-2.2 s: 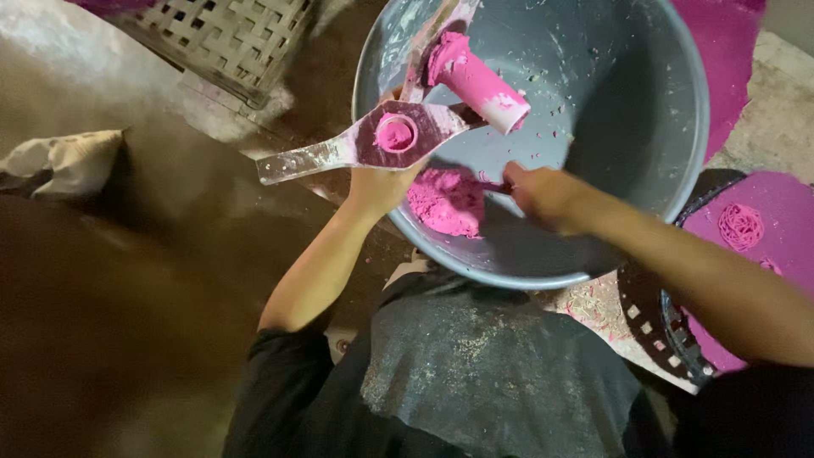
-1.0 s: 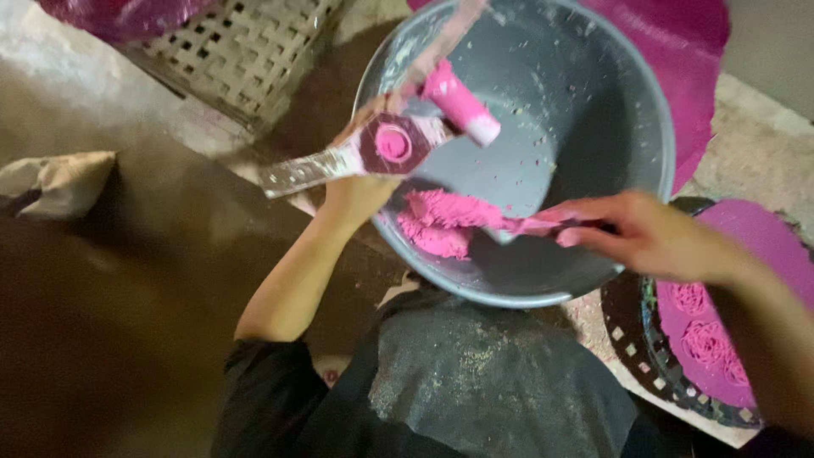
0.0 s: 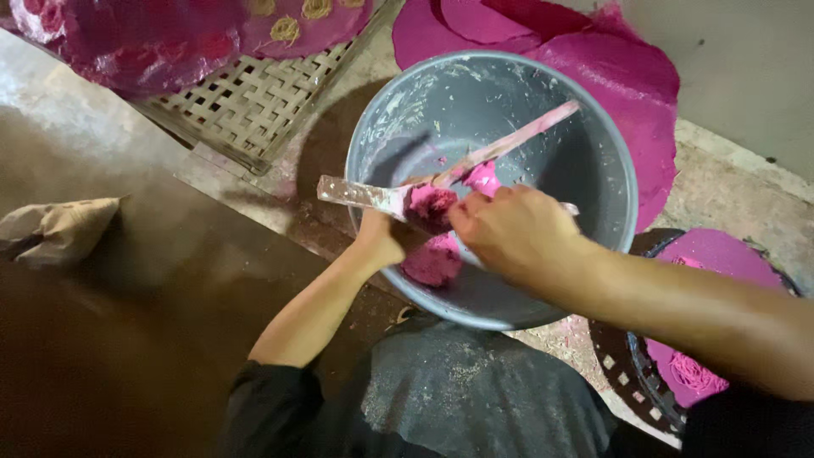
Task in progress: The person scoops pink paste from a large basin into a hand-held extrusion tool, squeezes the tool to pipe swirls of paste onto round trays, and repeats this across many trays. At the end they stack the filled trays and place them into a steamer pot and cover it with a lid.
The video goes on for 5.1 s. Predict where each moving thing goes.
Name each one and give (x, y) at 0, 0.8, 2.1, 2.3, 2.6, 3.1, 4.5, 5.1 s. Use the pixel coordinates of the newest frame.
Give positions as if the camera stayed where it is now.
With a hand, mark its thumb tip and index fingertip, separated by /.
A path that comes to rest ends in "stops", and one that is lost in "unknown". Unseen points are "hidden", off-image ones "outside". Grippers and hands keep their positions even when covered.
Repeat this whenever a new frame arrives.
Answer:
two-handled paste press with plunger: (432, 198) (432, 198) (392, 160) (410, 163) (366, 140) (488, 240) (642, 303) outside
thin wooden spatula: (468, 209) (476, 206) (460, 208) (457, 201) (446, 246) hidden (409, 263) (409, 263)
dark woven basket tray: (706, 331) (706, 331) (706, 331) (706, 331) (706, 331) (706, 331) (706, 331) (635, 322)
round purple liner with paste swirls: (712, 312) (712, 312) (712, 312) (712, 312) (712, 312) (712, 312) (712, 312) (641, 315)
left hand: (416, 173)/(443, 172) (442, 218)/(440, 179) (406, 176)/(383, 112) (416, 177)/(397, 123) (384, 167)/(382, 145) (462, 277)/(472, 252) (515, 376)/(532, 365) (602, 234)/(600, 228)
right hand: (489, 226)/(484, 214) (524, 228)/(516, 215) (479, 237)/(467, 212) (473, 226)/(470, 200) (469, 271)/(458, 248) (580, 207)/(572, 134) (627, 411)/(608, 350) outside

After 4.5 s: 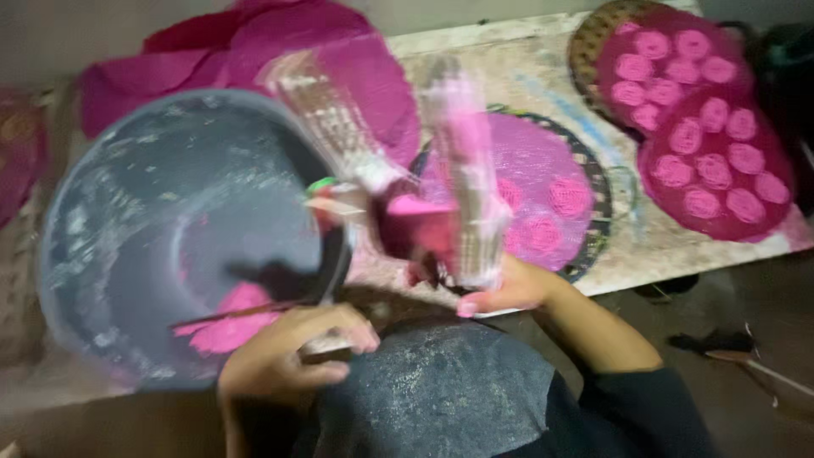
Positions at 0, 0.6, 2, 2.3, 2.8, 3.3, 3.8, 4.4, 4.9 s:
two-handled paste press with plunger: (426, 210) (651, 250) (530, 196) (512, 197) (513, 198) (505, 189) (525, 192) (514, 161) (519, 152)
dark woven basket tray: (515, 204) (493, 209) (525, 185) (525, 185) (525, 185) (520, 193) (512, 180) stops
round purple liner with paste swirls: (515, 197) (491, 200) (522, 184) (522, 184) (522, 184) (519, 196) (512, 187) stops
left hand: (340, 368)/(355, 343) (419, 155)/(420, 151) (434, 151)/(447, 133) (408, 151)/(431, 148) (403, 149)/(429, 146) (432, 161)/(457, 166) (420, 148)/(453, 134) (421, 107)/(440, 113) (421, 104)/(439, 109)
right hand: (469, 315)/(431, 270) (613, 314)/(632, 269) (586, 208)/(578, 236) (559, 209)/(551, 237) (556, 208)/(559, 245) (553, 197)/(535, 207) (579, 198)/(551, 236) (557, 169)/(560, 207) (553, 159)/(563, 199)

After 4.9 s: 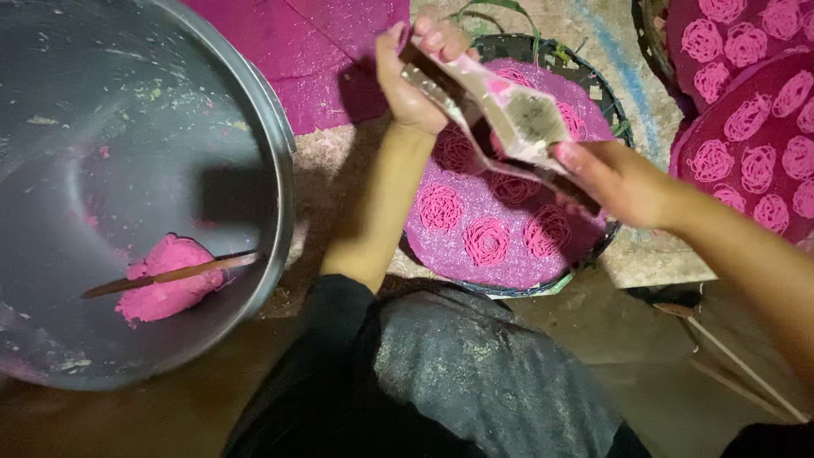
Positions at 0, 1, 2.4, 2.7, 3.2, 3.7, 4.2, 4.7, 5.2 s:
two-handled paste press with plunger: (519, 125) (610, 131) (477, 73) (147, 241) (92, 215) (88, 185) (303, 227) (503, 141) (501, 130)
left hand: (391, 22)/(417, 37) (467, 163)/(470, 129) (108, 254)/(82, 221) outside outside (41, 237)/(68, 201) (54, 232)/(161, 150) (387, 43)/(419, 73) (382, 45)/(417, 70)
right hand: (562, 148)/(561, 191) (644, 188)/(588, 166) (503, 101)/(483, 123) (235, 182)/(259, 216) (154, 184)/(200, 214) (156, 189)/(185, 201) (391, 210)/(384, 241) (548, 167)/(538, 180) (538, 152)/(539, 176)

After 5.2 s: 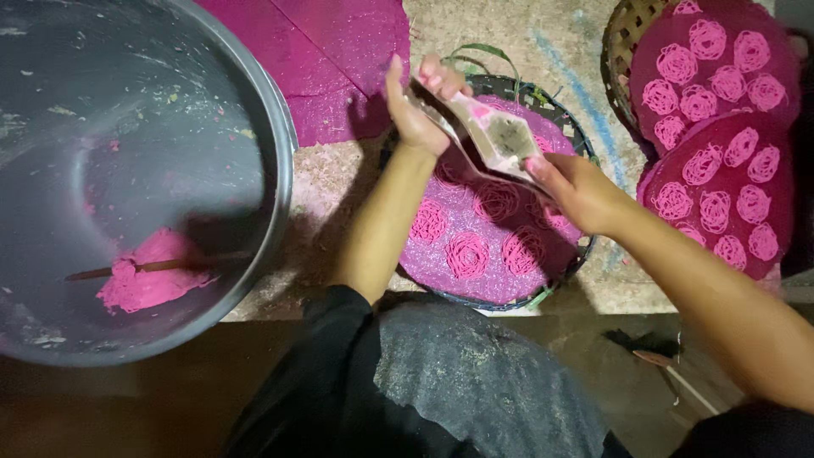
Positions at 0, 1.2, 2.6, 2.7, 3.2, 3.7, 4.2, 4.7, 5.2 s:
two-handled paste press with plunger: (496, 140) (535, 111) (688, 259) (685, 261) (682, 283) (673, 275) (552, 206) (457, 202) (458, 197)
round creased magenta sheet: (324, 61) (324, 61) hidden (520, 5) (520, 76) (489, 171) (503, 161) stops
left hand: (391, 56)/(421, 81) (413, 137)/(415, 111) unknown
right hand: (531, 161)/(530, 189) (568, 142)/(548, 162) (691, 314)/(638, 272) (688, 315)/(634, 273) (684, 333)/(641, 287) (676, 326)/(627, 283) (600, 245)/(556, 257) (500, 220)/(504, 231) (500, 217)/(505, 221)

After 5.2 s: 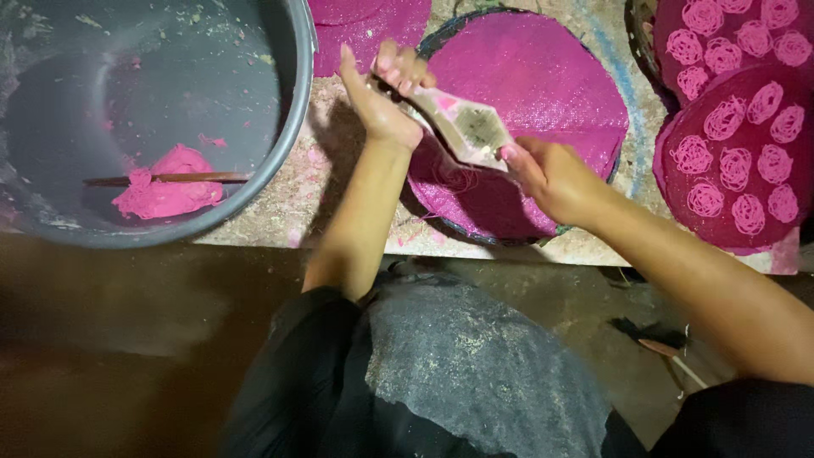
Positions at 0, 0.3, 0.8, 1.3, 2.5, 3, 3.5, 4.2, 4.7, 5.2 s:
two-handled paste press with plunger: (468, 131) (486, 120) (493, 100) (307, 176) (38, 94) outside outside (13, 99) (23, 90) (47, 65)
thin wooden spatula: (168, 178) (168, 178) (168, 178) hidden (180, 164) (185, 145) (195, 121) (179, 184) (15, 57) outside
left hand: (348, 47)/(384, 80) (367, 39)/(403, 67) (424, 117)/(439, 129) (334, 186)/(351, 140) (84, 117)/(69, 104) (31, 105)/outside (38, 108)/outside (64, 111)/(18, 79) (53, 106)/outside (62, 98)/(36, 45)
right hand: (510, 148)/(514, 162) (526, 137)/(537, 154) (532, 125)/(533, 141) (376, 212)/(387, 135) (254, 170)/(235, 148) (250, 151)/(247, 151) (279, 130)/(274, 127) (246, 194)/(225, 185) (177, 68)/(200, 77) (10, 49)/(28, 40)

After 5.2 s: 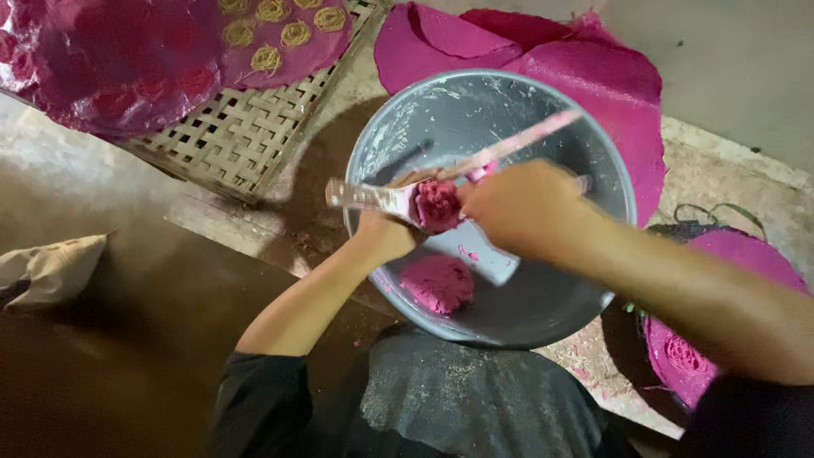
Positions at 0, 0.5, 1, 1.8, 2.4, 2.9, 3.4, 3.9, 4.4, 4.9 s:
two-handled paste press with plunger: (435, 201) (433, 199) (406, 169) (439, 193) (423, 202) (417, 200) (411, 187) (395, 168) (360, 146) (462, 214)
thin wooden spatula: (468, 200) (465, 204) (446, 194) (493, 203) (484, 197) (487, 179) (474, 199) (454, 211) (431, 267) (469, 286)
left hand: (433, 222)/(434, 188) (425, 210)/(427, 181) (407, 178)/(391, 131) (426, 195)/(415, 141) (421, 200)/(423, 171) (393, 179)/(410, 156) (416, 202)/(420, 180) (403, 177)/(390, 131) (381, 177)/(377, 160) (442, 243)/(443, 198)
right hand: (487, 215)/(486, 208) (502, 227)/(499, 218) (465, 227)/(453, 193) (507, 211)/(502, 202) (541, 216)/(531, 209) (552, 216)/(543, 206) (509, 228)/(493, 213) (463, 239)/(453, 214) (458, 284)/(439, 255) (545, 176)/(573, 90)

